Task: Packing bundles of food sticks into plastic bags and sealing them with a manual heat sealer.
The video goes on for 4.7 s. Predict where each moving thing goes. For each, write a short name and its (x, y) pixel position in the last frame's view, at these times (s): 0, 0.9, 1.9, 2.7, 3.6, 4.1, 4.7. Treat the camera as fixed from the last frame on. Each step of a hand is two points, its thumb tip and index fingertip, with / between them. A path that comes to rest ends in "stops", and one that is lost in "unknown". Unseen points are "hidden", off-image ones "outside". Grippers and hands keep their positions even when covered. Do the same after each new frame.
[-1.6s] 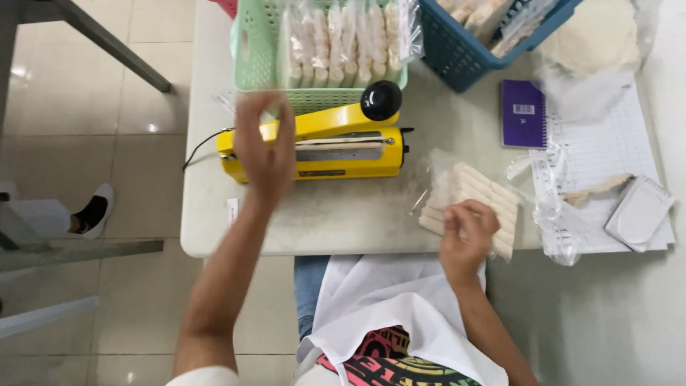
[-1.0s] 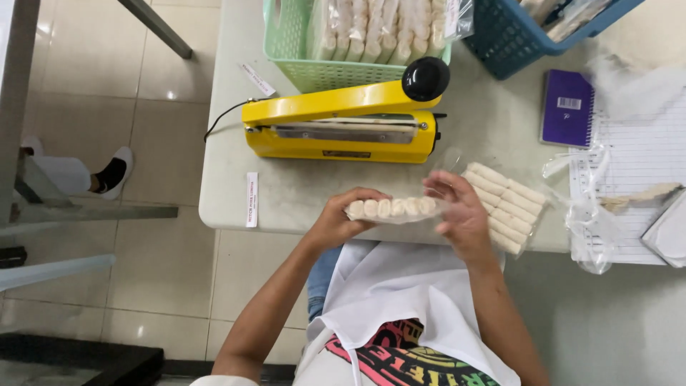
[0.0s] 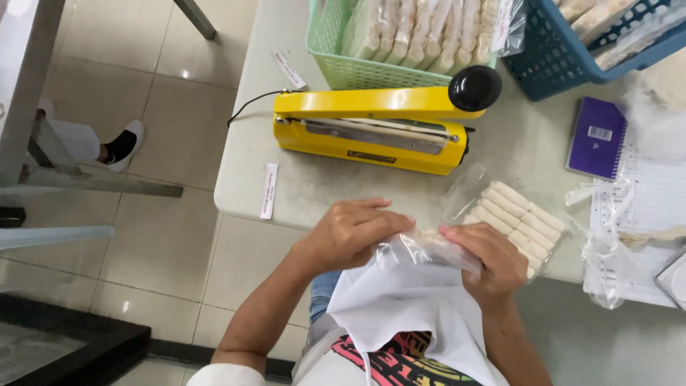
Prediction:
clear bag of food sticks: (427, 247) (373, 169) (364, 174) (366, 169) (368, 175) (409, 234) (406, 219)
left hand: (398, 234)/(411, 230) (363, 178)/(367, 156) (348, 183)/(354, 159) (352, 178)/(355, 154) (366, 186)/(364, 161) (386, 231)/(388, 203) (236, 170)/(217, 168)
right hand: (453, 238)/(441, 234) (390, 151)/(385, 143) (502, 38)/(482, 48) (444, 107)/(456, 125) (468, 104)/(480, 87) (431, 228)/(434, 228) (439, 216)/(435, 219)

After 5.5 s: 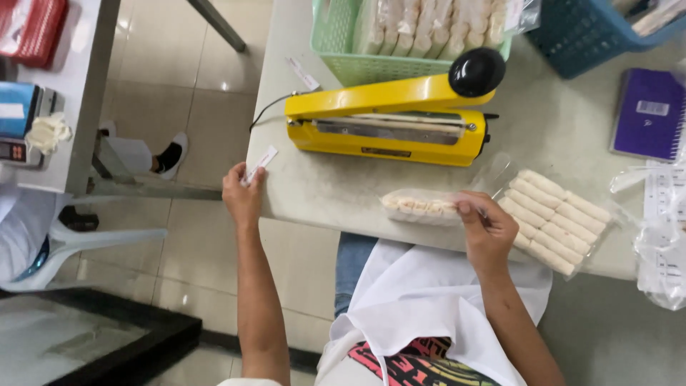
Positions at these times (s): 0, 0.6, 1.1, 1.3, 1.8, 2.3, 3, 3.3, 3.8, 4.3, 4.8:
clear bag of food sticks: (424, 206) (425, 211) (426, 213) (429, 213) (426, 210) (426, 210) (446, 213) (445, 209) (447, 213) (440, 213) (440, 207)
white paper label strip: (260, 164) (370, 190) (429, 208) (436, 209) (423, 213) (420, 205) (459, 201) (461, 200) (461, 203) (444, 206) (446, 198)
left hand: (259, 170)/(245, 168) (349, 190)/(354, 189) (393, 207)/(399, 216) (403, 204)/(406, 214) (384, 206)/(391, 217) (390, 198)/(398, 207) (432, 203)/(438, 203) (443, 213)/(440, 198) (433, 207)/(441, 206) (424, 202)/(433, 206) (425, 205)/(433, 200)
right hand: (461, 201)/(455, 203) (472, 207)/(459, 203) (473, 208)/(458, 207) (474, 209)/(457, 206) (474, 206)/(455, 204) (473, 207)/(454, 205) (473, 205)/(454, 206) (471, 205)/(454, 213) (472, 204)/(457, 215) (470, 199)/(455, 207) (474, 197)/(454, 206)

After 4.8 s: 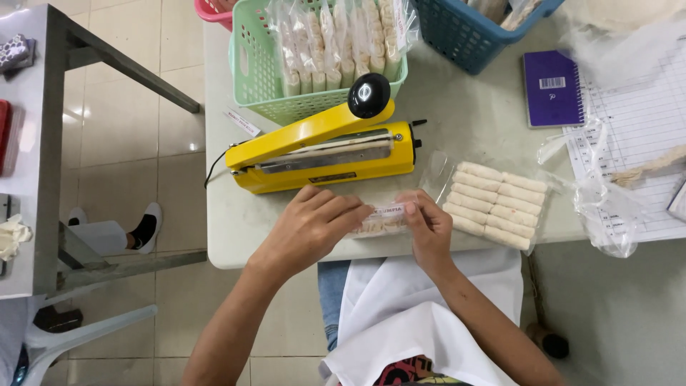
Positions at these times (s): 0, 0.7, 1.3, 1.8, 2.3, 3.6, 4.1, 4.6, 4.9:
clear bag of food sticks: (381, 220) (375, 224) (353, 215) (340, 208) (342, 207) (344, 210) (192, 143) (276, 47) (269, 63)
white paper label strip: (386, 209) (375, 215) (338, 165) (322, 152) (322, 155) (323, 163) (102, 81) (265, 24) hidden
left hand: (363, 221)/(368, 215) (354, 229)/(355, 213) (342, 194)/(339, 187) (317, 181)/(325, 175) (324, 176)/(326, 180) (324, 184)/(329, 183) (150, 145)/(133, 140) (278, 65)/(260, 63) (263, 48)/(256, 64)
right hand: (410, 202)/(398, 214) (411, 205)/(397, 211) (370, 147)/(372, 153) (365, 63)/(369, 68) (377, 109)/(393, 121) (374, 107)/(391, 124) outside/(368, 360) outside (454, 255)/(442, 258)

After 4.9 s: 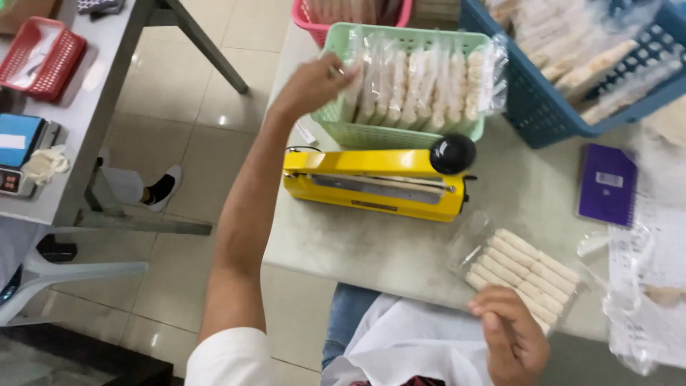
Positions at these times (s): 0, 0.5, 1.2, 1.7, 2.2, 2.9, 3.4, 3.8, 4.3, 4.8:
white paper label strip: (304, 132) (304, 132) (276, 114) (259, 175) (274, 207) (279, 208) stops
left hand: (359, 70)/(343, 80) (277, 106)/(271, 106) (273, 122)/(272, 126) (252, 191)/(253, 203) (263, 188)/(261, 188) (382, 77)/(361, 79) (401, 113)/(399, 89) (400, 114)/(396, 89) (371, 154)/(380, 151) (452, 274)/(445, 255)
right hand: (492, 316)/(476, 313) (542, 322)/(534, 319) (532, 313)/(523, 316) (478, 285)/(481, 282) (464, 273)/(479, 259) (461, 273)/(468, 258) (463, 273)/(469, 259) (464, 271)/(468, 258) (463, 258)/(450, 264) (552, 298)/(557, 290)

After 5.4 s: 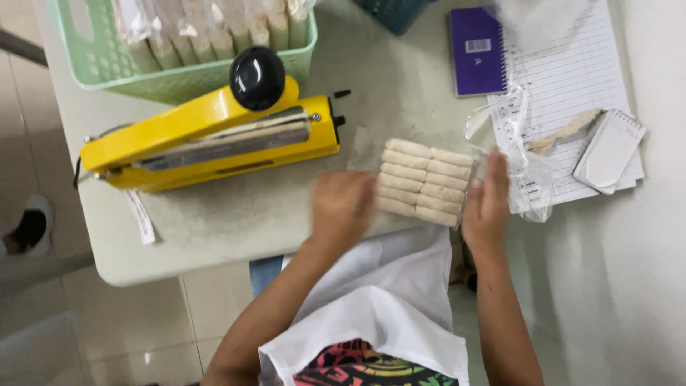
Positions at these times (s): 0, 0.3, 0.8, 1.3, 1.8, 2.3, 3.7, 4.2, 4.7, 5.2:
clear bag of food sticks: (422, 181) (416, 175) (416, 175) (418, 175) (407, 188) (340, 240) (323, 234) (250, 192) (247, 195) (246, 200)
yellow heat sealer with black knob: (214, 137) (214, 137) (214, 137) (214, 137) (214, 137) (214, 137) (214, 137) (214, 137) (211, 147) (205, 151)
left hand: (373, 187)/(374, 181) (437, 170)/(426, 135) (436, 169)/(425, 128) (428, 174)/(416, 137) (318, 247)/(309, 224) (348, 323)/(309, 247) (308, 277)/(306, 245) (233, 221)/(226, 192) (224, 216)/(221, 186) (219, 214)/(221, 186)
right hand: (478, 182)/(491, 151) (425, 180)/(428, 146) (425, 179)/(430, 140) (433, 184)/(432, 142) (353, 149)/(359, 145) (367, 221)/(383, 220) (341, 172)/(342, 178) (281, 81)/(290, 96) (249, 75)/(283, 102) (274, 82)/(293, 112)

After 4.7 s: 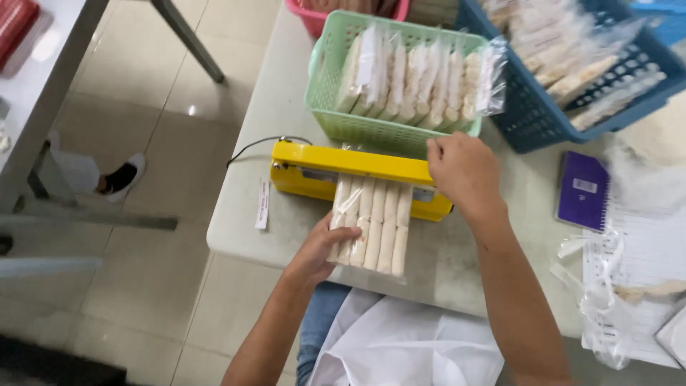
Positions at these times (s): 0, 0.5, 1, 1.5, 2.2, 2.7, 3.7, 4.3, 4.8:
clear bag of food sticks: (371, 223) (369, 223) (369, 224) (370, 249) (385, 265) (381, 269) (383, 272) (406, 278) (408, 277)
white paper label strip: (263, 204) (263, 204) (263, 204) (263, 204) (263, 204) (277, 196) hidden (427, 280) (416, 271)
left hand: (364, 230)/(360, 208) (363, 228)/(360, 208) (363, 228)/(359, 207) (362, 272)/(359, 226) (269, 222)/(244, 224) (275, 227)/(266, 212) (352, 271)/(345, 299) (392, 262)/(394, 273) (392, 273)/(405, 268)
right hand: (430, 141)/(441, 167) (440, 151)/(443, 176) (442, 146)/(445, 174) (432, 215)/(418, 228) (420, 277)/(416, 268) (407, 280)/(402, 269) (404, 281)/(401, 271) (404, 279)/(400, 268) (432, 279)/(412, 263)

